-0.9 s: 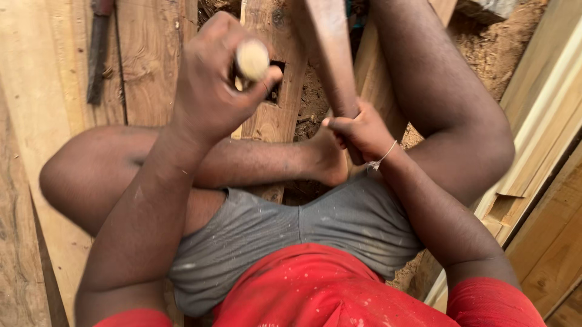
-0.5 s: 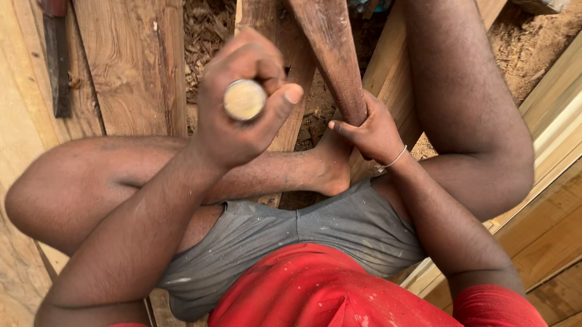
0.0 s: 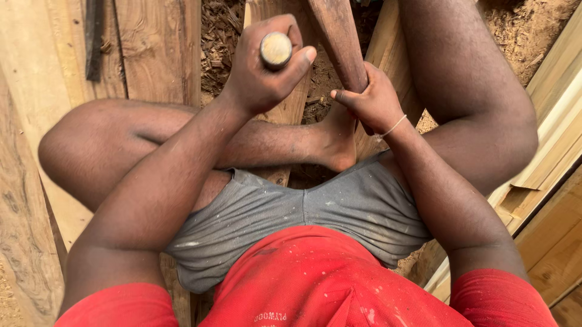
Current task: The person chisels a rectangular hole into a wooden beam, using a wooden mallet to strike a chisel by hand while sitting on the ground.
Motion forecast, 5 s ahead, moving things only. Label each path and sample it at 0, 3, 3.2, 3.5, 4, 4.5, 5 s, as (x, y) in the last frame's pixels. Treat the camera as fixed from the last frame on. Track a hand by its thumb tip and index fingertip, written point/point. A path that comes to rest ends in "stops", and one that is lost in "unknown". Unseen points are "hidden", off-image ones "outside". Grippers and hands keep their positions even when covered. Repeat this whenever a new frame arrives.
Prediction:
chisel with round wooden handle: (276, 50) (271, 35) (273, 37) (276, 38) (274, 34) (277, 44) (285, 48)
wooden mallet: (340, 36) (443, 105) (412, 98) (456, 104) (550, 115) outside outside
left hand: (312, 50)/(291, 60) (300, 28)/(303, 33) (297, 28)/(298, 34) (305, 38)/(297, 49) (299, 34)/(289, 50) (303, 51)/(290, 57) (307, 52)/(292, 58)
right hand: (334, 93)/(347, 76) (444, 106)/(470, 117) (435, 116)/(453, 112) (431, 107)/(461, 103) (457, 101)/(478, 107) (500, 88)/(527, 91) (495, 92)/(511, 95)

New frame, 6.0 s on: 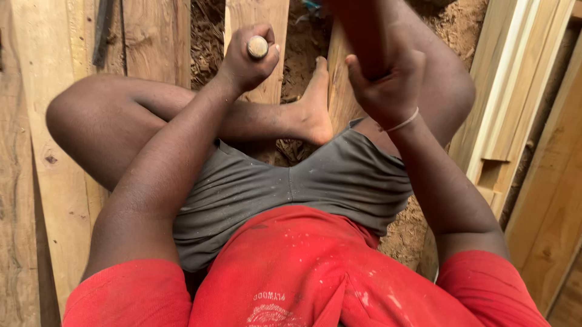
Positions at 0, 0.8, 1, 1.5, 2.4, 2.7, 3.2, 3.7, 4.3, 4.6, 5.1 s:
chisel with round wooden handle: (257, 47) (216, 59) (223, 49) (233, 59) (255, 35) (255, 42) (255, 53) (255, 64) (253, 67) (240, 60) (226, 49)
wooden mallet: (364, 32) (315, 53) (301, 64) (310, 55) (458, 28) (279, 35) (287, 41) (285, 28) (284, 22) (333, 13) (319, 29)
left hand: (273, 49)/(267, 51) (247, 41)/(236, 52) (252, 38)/(240, 47) (261, 54)/(248, 60) (271, 37)/(264, 45) (270, 39)/(270, 41) (272, 51)/(270, 53) (271, 49)/(270, 50) (275, 57)/(266, 57) (265, 49)/(256, 57) (254, 39)/(242, 46)
right hand: (351, 60)/(367, 54) (329, 115)/(336, 108) (321, 117)/(323, 100) (323, 108)/(331, 100) (469, 21)/(445, 13) (347, 38)/outside (340, 49)/(354, 38) (343, 52)/(355, 39) (314, 55)/(335, 39) (309, 65)/(322, 53) (314, 77)/(323, 70)

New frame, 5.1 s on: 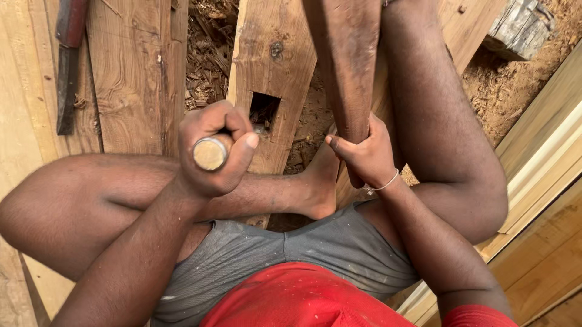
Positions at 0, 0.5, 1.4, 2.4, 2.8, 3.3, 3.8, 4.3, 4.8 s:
chisel with round wooden handle: (213, 152) (238, 155) (254, 142) (256, 116) (261, 105) (256, 117) (251, 131) (250, 120) (200, 86)
wooden mallet: (348, 68) (446, 106) (297, 148) (425, 171) (389, 162) (296, 162) (303, 144) (333, 141) (282, 171)
left hand: (254, 133)/(237, 143) (268, 141)/(256, 153) (273, 132)/(268, 125) (281, 113)/(277, 112) (279, 106)/(273, 104) (276, 108)/(274, 108) (271, 126)/(265, 119) (273, 121)/(268, 116) (278, 121)/(268, 104)
right hand: (330, 136)/(344, 126) (361, 163)/(378, 130) (355, 168)/(387, 162) (350, 188)/(368, 192) (342, 186)/(376, 181) (362, 153)/(375, 159) (349, 175)/(385, 172) (346, 161)/(368, 161) (339, 174)/(352, 181)

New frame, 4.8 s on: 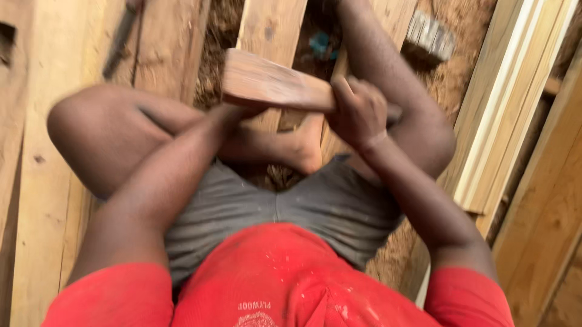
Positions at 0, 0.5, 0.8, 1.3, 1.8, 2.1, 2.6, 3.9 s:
chisel with round wooden handle: (236, 43) outside outside (77, 202) (59, 188) (38, 181) hidden (175, 9)
wooden mallet: (286, 88) (355, 54) (412, 38) outside outside outside outside outside
left hand: (282, 82)/(276, 70) (248, 44)/(236, 42) (71, 100)/(39, 92) (89, 196)/(67, 200) (68, 187)/(50, 186) (53, 183)/(33, 180) (23, 114)/(10, 112) (206, 2)/(197, 7)
right hand: (325, 97)/(334, 90) (320, 102)/(327, 98) (367, 99)/(374, 92) outside outside outside outside outside

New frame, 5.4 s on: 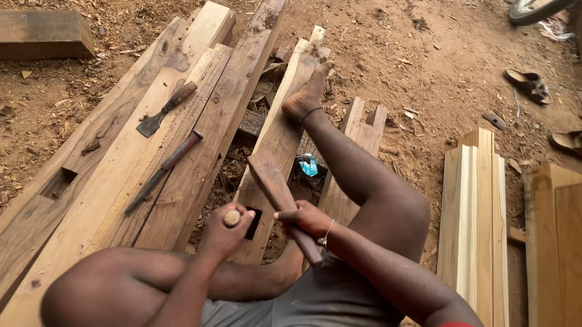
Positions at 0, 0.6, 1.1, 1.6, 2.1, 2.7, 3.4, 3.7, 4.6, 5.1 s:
chisel with round wooden handle: (232, 218) (233, 227) (231, 216) (217, 224) (209, 231) (219, 237) hidden hidden hidden hidden
wooden mallet: (280, 200) (295, 197) (302, 194) (297, 215) (291, 221) (303, 188) (238, 234) (239, 231) (242, 216) (241, 222)
left hand: (250, 212)/(244, 218) (254, 221)/(251, 228) (251, 211)/(250, 221) (240, 216)/(233, 227) (235, 223)/(223, 233) (241, 229)/(231, 242) (231, 228)/(229, 226) (230, 238)/(226, 228) (235, 228)/(231, 213) (230, 213)/(225, 205)
right hand: (277, 214)/(282, 216) (289, 214)/(293, 215) (298, 211)/(301, 212) (290, 238)/(295, 232) (282, 251)/(288, 241) (289, 216)/(287, 194) (269, 226)/(271, 215) (266, 234)/(273, 218) (272, 229)/(276, 215) (273, 222)/(275, 211)

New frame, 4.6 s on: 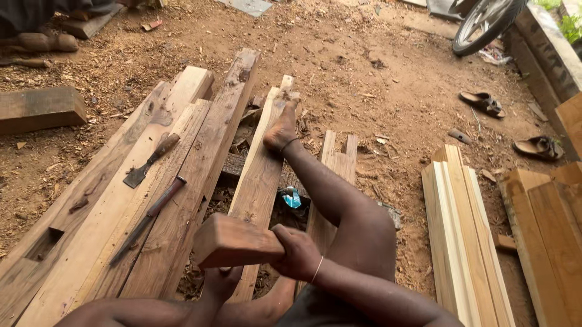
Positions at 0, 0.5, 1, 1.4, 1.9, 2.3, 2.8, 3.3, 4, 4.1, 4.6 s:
chisel with round wooden handle: hidden hidden hidden (218, 247) (208, 250) (215, 252) (220, 256) (227, 250) (201, 265) (200, 268) (206, 279)
wooden mallet: (246, 243) (246, 251) (235, 236) (283, 191) (279, 202) (275, 213) (279, 216) (275, 224) (272, 251) (274, 257) (272, 252)
left hand: (242, 264)/(237, 251) (236, 249)/(230, 243) (228, 236)/(226, 239) (235, 238)/(231, 248) (228, 239)/(224, 250) (235, 243)/(229, 253) (240, 250)/(232, 257) (246, 241)/(238, 250) (220, 257)/(212, 263) (220, 258)/(212, 264) (226, 271)/(216, 278)
right hand: (274, 252)/(275, 238) (274, 248)/(275, 237) (265, 243)/(266, 224) (276, 224)/(280, 201) (273, 220)/(276, 218) (268, 223)/(270, 228) (272, 232)/(275, 232) (266, 237)/(270, 236) (271, 261)/(273, 272) (274, 264)/(275, 275) (269, 263)/(272, 270)

